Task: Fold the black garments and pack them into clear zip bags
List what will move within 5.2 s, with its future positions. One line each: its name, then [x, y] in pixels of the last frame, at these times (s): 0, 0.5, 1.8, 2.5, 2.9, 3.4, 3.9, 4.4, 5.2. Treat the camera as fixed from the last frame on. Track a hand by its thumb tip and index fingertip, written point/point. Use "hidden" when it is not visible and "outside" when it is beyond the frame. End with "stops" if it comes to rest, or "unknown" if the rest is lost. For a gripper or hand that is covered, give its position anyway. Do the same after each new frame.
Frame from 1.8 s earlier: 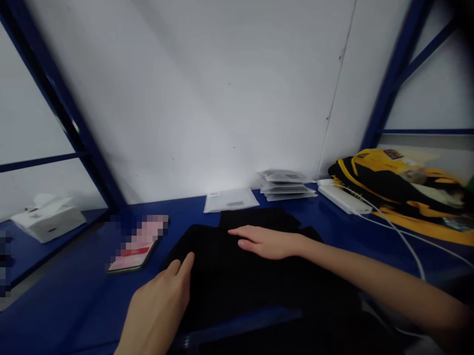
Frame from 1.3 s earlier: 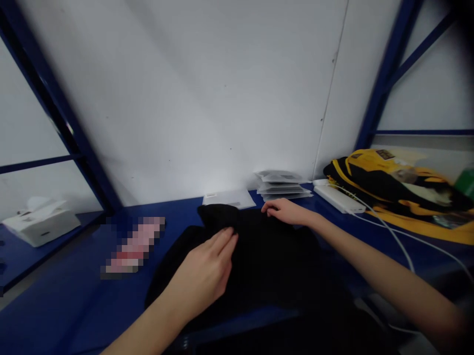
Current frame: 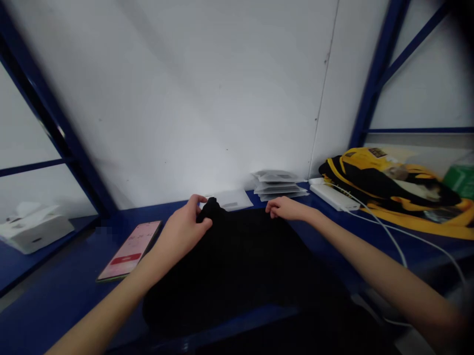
small folded black garment: [243, 225] [248, 227] [252, 210] [271, 184] [234, 235] [237, 228] [230, 221] [227, 215] [223, 214]
clear zip bag: [230, 200] [230, 200] [224, 200] [231, 200] [239, 207] [231, 207] [225, 204] [222, 203] [221, 203]
left hand: [207, 219]/[209, 204] [281, 272]/[282, 255] [220, 210]/[222, 215] [220, 206]/[220, 206] [224, 233]/[228, 230] [218, 228]/[225, 216] [215, 221]/[217, 223] [216, 217]/[220, 217] [208, 219]/[210, 205]
right hand: [274, 210]/[267, 215] [274, 212]/[267, 216] [266, 212]/[259, 210] [282, 191]/[273, 175] [247, 235]/[230, 228] [254, 231]/[239, 219] [233, 229]/[227, 213] [227, 224]/[220, 212] [224, 221]/[210, 210]

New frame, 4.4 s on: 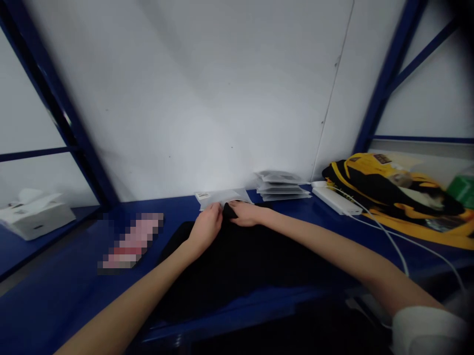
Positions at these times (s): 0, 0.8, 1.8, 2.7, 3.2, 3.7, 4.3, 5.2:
clear zip bag: [227, 199] [226, 200] [237, 208] [240, 207] [241, 207] [243, 206] [233, 206] [234, 203]
left hand: [220, 213]/[223, 214] [211, 214]/[214, 202] [217, 218]/[223, 204] [212, 221]/[220, 217] [217, 213]/[218, 214] [220, 214]/[218, 220] [222, 217]/[228, 208] [212, 209]/[213, 212]
right hand: [230, 221]/[223, 208] [226, 218]/[213, 206] [229, 224]/[225, 209] [237, 229]/[228, 223] [231, 218]/[229, 214] [230, 215]/[230, 215] [240, 210]/[239, 209] [254, 201]/[255, 202]

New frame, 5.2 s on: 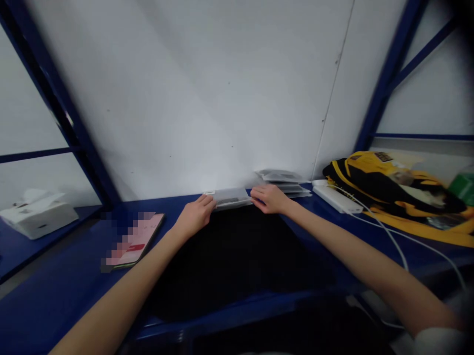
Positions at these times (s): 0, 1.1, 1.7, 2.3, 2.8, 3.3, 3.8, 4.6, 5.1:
clear zip bag: [234, 202] [279, 165] [275, 170] [280, 170] stops
left hand: [212, 208]/[213, 211] [219, 220]/[218, 209] [214, 214]/[213, 212] [214, 213]/[213, 210] [218, 222]/[215, 221] [223, 231]/[219, 236] [216, 231]/[219, 230] [222, 229]/[223, 226] [191, 314]/[206, 285]
right hand: [254, 200]/[255, 201] [297, 176]/[286, 164] [280, 181]/[272, 173] [268, 209]/[264, 207] [279, 210]/[276, 208] [275, 218]/[277, 219] [276, 223]/[279, 219] [274, 223]/[277, 219] [322, 291]/[305, 272]

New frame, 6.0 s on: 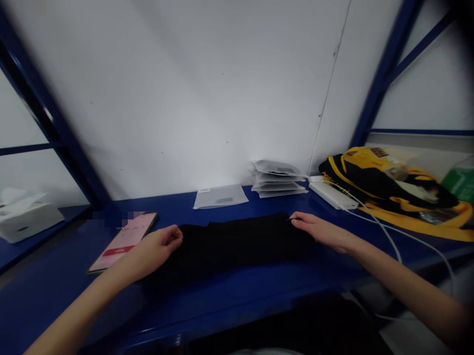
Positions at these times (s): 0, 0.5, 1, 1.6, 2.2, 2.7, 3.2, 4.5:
black garment: [236, 247] [236, 244] [236, 243] [232, 247] [227, 250] [223, 245] [252, 245] [242, 249]
left hand: [185, 240]/[180, 247] [189, 232]/[190, 228] [220, 249]/[222, 231] [188, 248]/[195, 232] [163, 263]/[150, 272] [177, 221]/[174, 216] [244, 264]/[257, 250] [194, 247]/[187, 230]
right hand: [292, 221]/[290, 226] [292, 218]/[291, 212] [269, 235]/[260, 222] [280, 240]/[268, 226] [232, 258]/[218, 236] [229, 243]/[217, 237] [256, 216]/[251, 211] [267, 216]/[268, 221]

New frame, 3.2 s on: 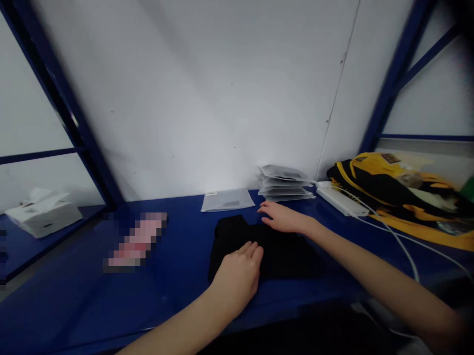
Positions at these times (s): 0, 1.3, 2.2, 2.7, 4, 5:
black garment: [259, 248] [250, 251] [243, 237] [236, 230] stops
left hand: [252, 267]/[265, 253] [203, 248]/[197, 230] [247, 277]/[259, 263] [219, 252]/[231, 245] [218, 244]/[233, 239] [224, 219]/[224, 224]
right hand: [264, 219]/[258, 214] [274, 220]/[276, 224] [270, 211]/[257, 210] [250, 244]/[244, 237] [254, 231]/[249, 229] [253, 236]/[240, 224]

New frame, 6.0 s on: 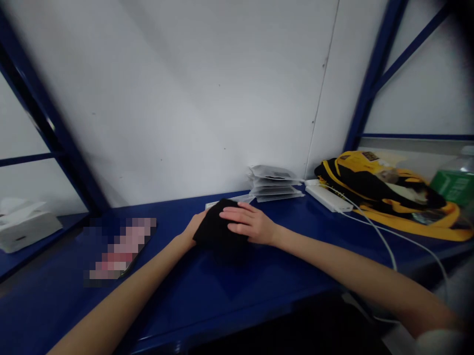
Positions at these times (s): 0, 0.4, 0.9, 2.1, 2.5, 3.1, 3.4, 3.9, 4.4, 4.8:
black garment: [221, 226] [226, 224] [223, 211] [217, 201] [217, 202] [218, 206] [221, 205] [226, 207] [230, 204] [232, 203]
clear zip bag: [230, 202] [227, 201] [223, 199] [215, 197] [217, 197] [220, 198] [220, 199] [221, 202] [225, 202] [226, 202]
left hand: [218, 222]/[221, 208] [220, 224]/[224, 201] [208, 212]/[206, 215] [202, 206]/[204, 206] [203, 209]/[205, 207] [201, 212]/[207, 210] [203, 214]/[209, 209] [211, 213]/[214, 212] [215, 212]/[215, 215] [217, 213]/[217, 216]
right hand: [240, 229]/[229, 232] [245, 231]/[230, 225] [232, 221]/[223, 206] [213, 206]/[205, 199] [215, 205]/[212, 193] [223, 207]/[214, 201] [230, 205]/[219, 196] [231, 212]/[230, 206] [224, 215]/[223, 210] [226, 212]/[226, 211]

